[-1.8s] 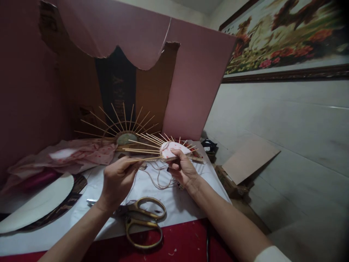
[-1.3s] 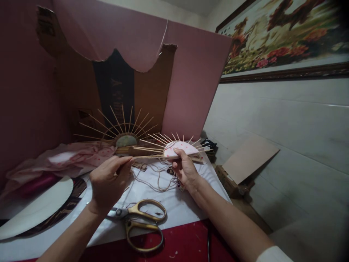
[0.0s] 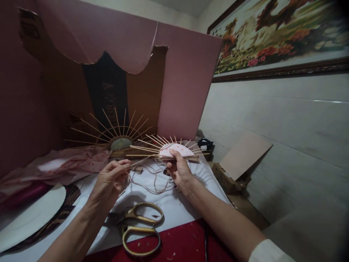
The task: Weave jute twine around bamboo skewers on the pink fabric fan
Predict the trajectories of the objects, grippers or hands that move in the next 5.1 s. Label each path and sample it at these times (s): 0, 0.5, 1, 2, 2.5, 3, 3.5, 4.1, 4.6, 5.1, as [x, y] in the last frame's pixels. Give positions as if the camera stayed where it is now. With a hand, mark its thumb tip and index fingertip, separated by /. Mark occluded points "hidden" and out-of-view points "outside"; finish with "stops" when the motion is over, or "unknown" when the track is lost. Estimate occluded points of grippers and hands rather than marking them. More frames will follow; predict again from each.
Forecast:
pink fabric fan with bamboo skewers: [175, 150] [171, 153] [168, 154] [166, 159] [167, 159] [166, 158] [167, 158] [170, 156] [166, 159] [165, 160]
jute twine strand: [141, 162] [149, 167] [148, 174] [147, 172] [147, 172] [147, 172] [149, 168] [150, 166] [149, 172] [149, 173]
left hand: [130, 165]/[122, 171] [148, 171]/[147, 165] [146, 175]/[148, 173] [144, 176]/[147, 176] [144, 175]/[147, 175] [144, 175]/[146, 174] [135, 173]/[149, 166] [144, 176]/[149, 167] [150, 176]/[152, 173] [152, 177]/[153, 170]
right hand: [171, 150]/[170, 152] [163, 154]/[163, 160] [160, 158]/[158, 165] [160, 159]/[159, 163] [160, 160]/[160, 163] [160, 159]/[159, 163] [163, 158]/[161, 162] [166, 156]/[164, 160] [162, 159]/[162, 162] [161, 158]/[160, 162]

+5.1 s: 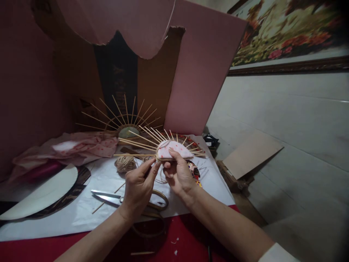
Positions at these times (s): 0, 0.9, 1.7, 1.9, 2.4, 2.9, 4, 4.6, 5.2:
pink fabric fan with bamboo skewers: [173, 150] [172, 148] [163, 149] [157, 147] [136, 154] [138, 170] [144, 155] [160, 149] [163, 153]
jute twine strand: [157, 161] [153, 159] [144, 156] [135, 151] [150, 125] [146, 145] [150, 148] [156, 156] [162, 156]
left hand: [160, 165]/[161, 159] [154, 162]/[157, 162] [154, 158]/[154, 165] [147, 152]/[147, 161] [127, 131]/[129, 140] [132, 154]/[136, 160] [137, 162]/[147, 156] [155, 169]/[161, 154] [157, 171]/[164, 167]
right hand: [170, 148]/[168, 152] [168, 146]/[167, 153] [164, 148]/[154, 153] [156, 148]/[144, 153] [156, 130]/[155, 128] [156, 148]/[151, 152] [173, 154]/[158, 152] [172, 172]/[158, 152] [177, 176]/[161, 165]

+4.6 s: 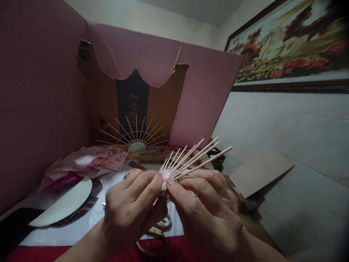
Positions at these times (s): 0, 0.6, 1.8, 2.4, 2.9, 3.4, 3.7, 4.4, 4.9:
pink fabric fan with bamboo skewers: [168, 177] [170, 180] [164, 176] [156, 170] [146, 179] [156, 192] [156, 195] [158, 195] [136, 168]
jute twine strand: [166, 186] [170, 186] [164, 181] [165, 170] [162, 165] [157, 169] [158, 170] [162, 173] [163, 181]
left hand: [164, 193]/[169, 182] [166, 195]/[171, 193] [162, 188]/[166, 179] [153, 175]/[158, 170] [138, 158]/[138, 160] [148, 172]/[150, 171] [147, 176]/[148, 173] [149, 176]/[151, 176] [120, 158]/[120, 158]
right hand: [178, 199]/[168, 185] [181, 204]/[170, 194] [167, 185]/[165, 187] [171, 170]/[167, 169] [168, 166]/[169, 172] [160, 171]/[159, 175] [163, 175]/[161, 176] [169, 177]/[165, 182] [119, 249]/[120, 246]

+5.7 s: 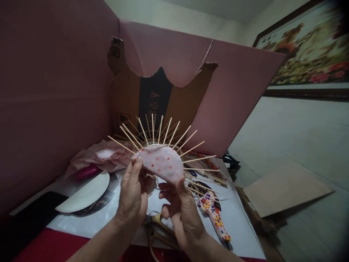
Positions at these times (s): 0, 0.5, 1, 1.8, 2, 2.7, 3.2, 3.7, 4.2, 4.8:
pink fabric fan with bamboo skewers: [161, 162] [170, 168] [178, 164] stops
jute twine strand: [190, 188] [190, 188] [156, 169] [161, 169] [160, 170] [164, 173] [165, 175] [165, 175] [161, 177] [160, 185]
left hand: [143, 158]/[144, 156] [150, 162]/[153, 161] [165, 175]/[167, 178] [164, 180]/[164, 169] [162, 178]/[167, 174] [161, 180]/[166, 170] [160, 178]/[166, 173] [162, 179]/[166, 172] [159, 170]/[162, 171] [166, 171]/[161, 171]
right hand: [179, 177]/[166, 181] [168, 179]/[166, 166] [180, 168]/[170, 162] [181, 168]/[168, 166] [181, 168]/[169, 166] [186, 169]/[177, 164] [187, 168]/[179, 164] [186, 166]/[175, 164] [181, 165]/[171, 163] [181, 168]/[173, 163]

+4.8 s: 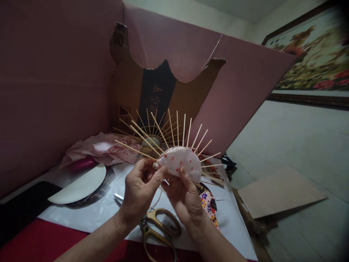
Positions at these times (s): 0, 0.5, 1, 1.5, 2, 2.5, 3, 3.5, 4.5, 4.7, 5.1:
pink fabric fan with bamboo skewers: [180, 162] [179, 162] [181, 161] [181, 161] [179, 163] [179, 164] [178, 163] [178, 164] [180, 164] [181, 165] [184, 169]
jute twine strand: [158, 182] [158, 181] [158, 178] [161, 177] [160, 185] [159, 184] [159, 183] [160, 180] [161, 176] [162, 171] [168, 172]
left hand: [165, 168]/[159, 167] [163, 167]/[159, 165] [157, 164]/[158, 163] [161, 166]/[159, 160] [167, 167]/[160, 163] [163, 168]/[160, 165] [161, 167]/[161, 164] [164, 168]/[161, 164] [164, 171]/[165, 165] [163, 171]/[165, 165] [168, 178]/[171, 169]
right hand: [180, 166]/[172, 159] [180, 166]/[171, 160] [182, 165]/[175, 163] [183, 165]/[173, 159] [179, 167]/[172, 163] [178, 167]/[171, 162] [179, 166]/[170, 161] [180, 166]/[170, 163] [181, 168]/[171, 166] [180, 167]/[174, 163] [177, 173]/[176, 170]

